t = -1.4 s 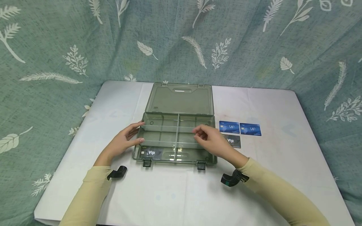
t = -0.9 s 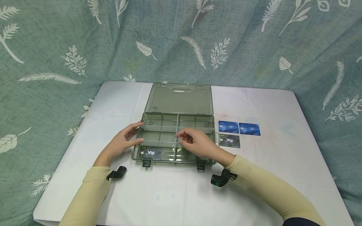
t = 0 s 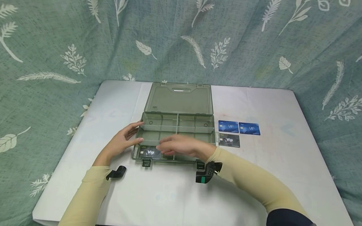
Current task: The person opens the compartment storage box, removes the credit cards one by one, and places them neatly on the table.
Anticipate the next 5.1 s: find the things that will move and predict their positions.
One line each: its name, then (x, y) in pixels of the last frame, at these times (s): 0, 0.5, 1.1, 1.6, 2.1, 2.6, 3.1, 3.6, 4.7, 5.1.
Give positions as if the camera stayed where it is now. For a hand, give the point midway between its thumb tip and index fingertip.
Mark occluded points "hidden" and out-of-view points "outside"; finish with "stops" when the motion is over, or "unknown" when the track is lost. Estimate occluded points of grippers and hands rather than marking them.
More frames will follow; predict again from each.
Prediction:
black VIP card: (150, 153) (149, 152) (149, 152) (148, 151) (145, 150) (145, 150) (146, 150) (150, 150) (165, 148) (172, 145)

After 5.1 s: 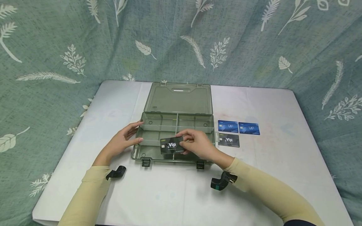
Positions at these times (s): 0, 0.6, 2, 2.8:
black VIP card: (172, 145) (185, 142) (224, 138) (249, 138)
right hand: (171, 140) (184, 136) (223, 132) (248, 132)

